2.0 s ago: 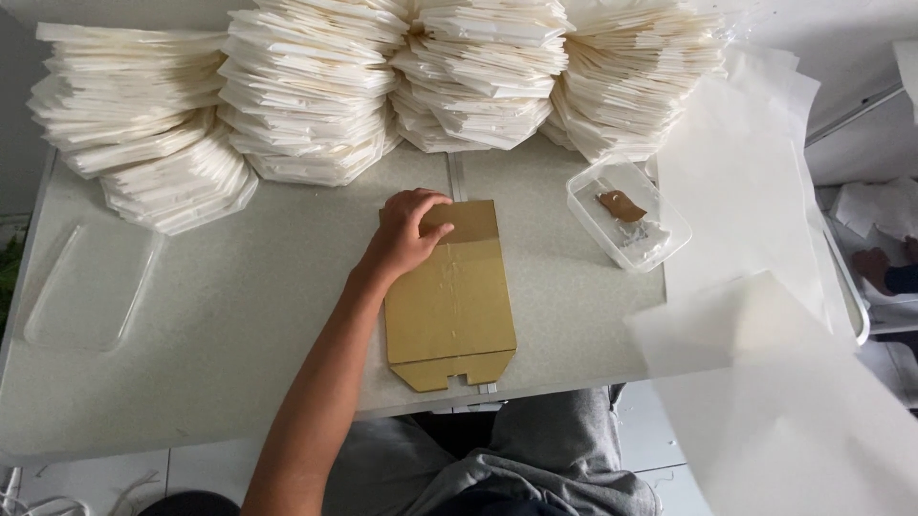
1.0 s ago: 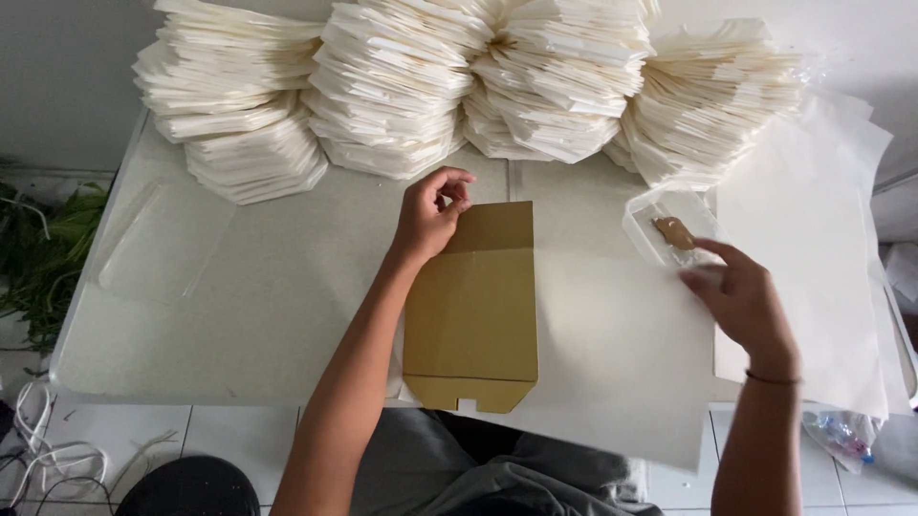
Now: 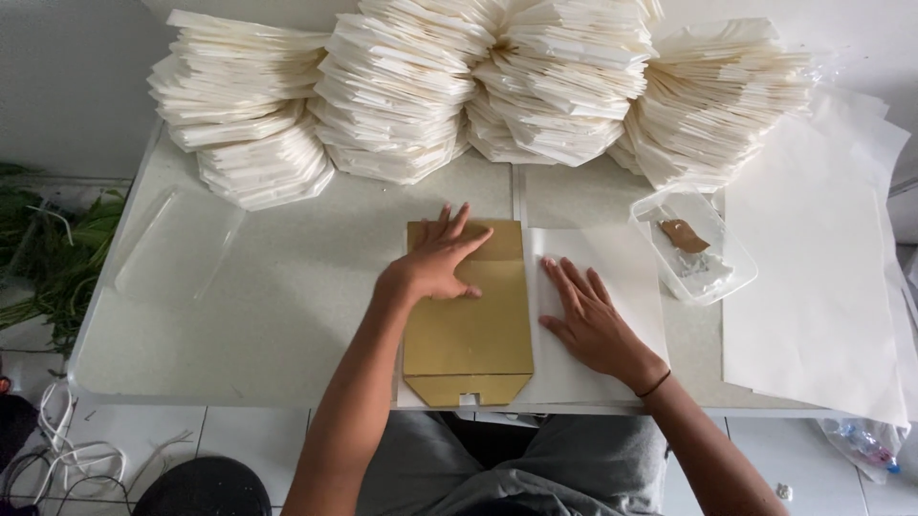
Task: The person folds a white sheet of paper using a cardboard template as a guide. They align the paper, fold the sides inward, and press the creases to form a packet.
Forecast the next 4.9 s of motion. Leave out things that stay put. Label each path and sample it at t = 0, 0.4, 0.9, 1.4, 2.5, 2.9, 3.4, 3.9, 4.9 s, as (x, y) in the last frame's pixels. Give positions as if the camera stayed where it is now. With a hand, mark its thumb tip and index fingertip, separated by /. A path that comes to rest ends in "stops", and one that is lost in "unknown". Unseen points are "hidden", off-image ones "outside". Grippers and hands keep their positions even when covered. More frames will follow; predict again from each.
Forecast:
gold-brown cardboard template: (468, 312) (477, 307) (477, 310) (501, 313) (485, 311) (497, 309) (500, 297) (498, 276) (497, 273)
white sheet of paper: (536, 315) (547, 314) (547, 314) (530, 313) (492, 315) (489, 317) (490, 307) stops
left hand: (481, 296)/(489, 233) (487, 287)/(491, 226) (488, 296)/(492, 222) (517, 294)/(515, 226) (463, 339)/(418, 280) (476, 336)/(433, 274) (471, 401)/(437, 291) (471, 368)/(439, 293) (474, 361)/(439, 291)
right hand: (536, 321)/(544, 265) (597, 300)/(617, 244) (610, 289)/(635, 244) (585, 295)/(606, 255) (556, 347)/(545, 298) (549, 350)/(556, 294) (540, 404)/(549, 293) (540, 368)/(556, 288) (526, 364)/(550, 295)

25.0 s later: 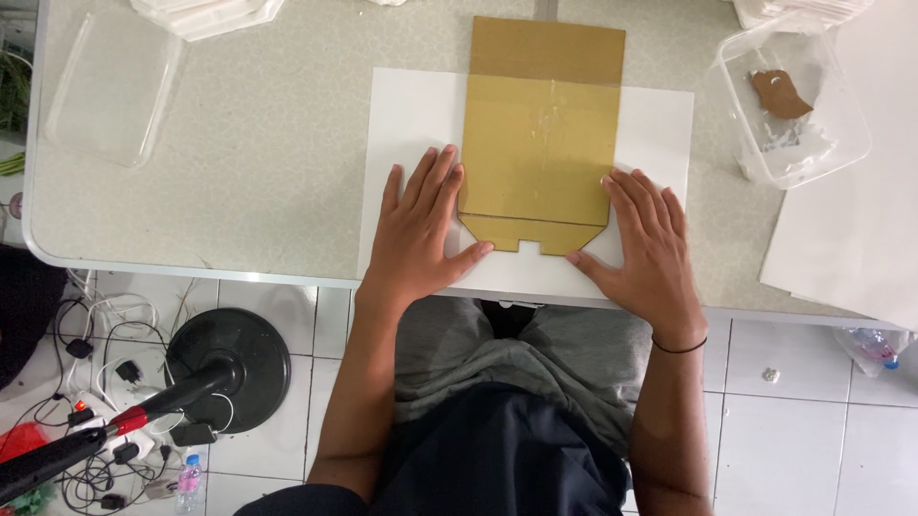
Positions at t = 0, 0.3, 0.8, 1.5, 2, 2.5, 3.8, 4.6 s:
gold-brown cardboard template: (541, 136) (540, 137) (541, 139) (531, 152) stops
white sheet of paper: (525, 182) (525, 183) (527, 185) (519, 193) (515, 195) (514, 200) (527, 205) (529, 205)
left hand: (493, 247)/(463, 171) (493, 248)/(462, 172) (493, 247)/(461, 168) (399, 213)/(347, 185) (400, 204)/(348, 180) (404, 210)/(354, 179) (482, 190)/(487, 144) (524, 202)/(526, 152)
right hand: (567, 258)/(603, 182) (569, 257)/(603, 182) (568, 258)/(608, 179) (670, 249)/(723, 208) (686, 244)/(716, 210) (678, 237)/(699, 199) (602, 208)/(601, 145) (561, 210)/(582, 149)

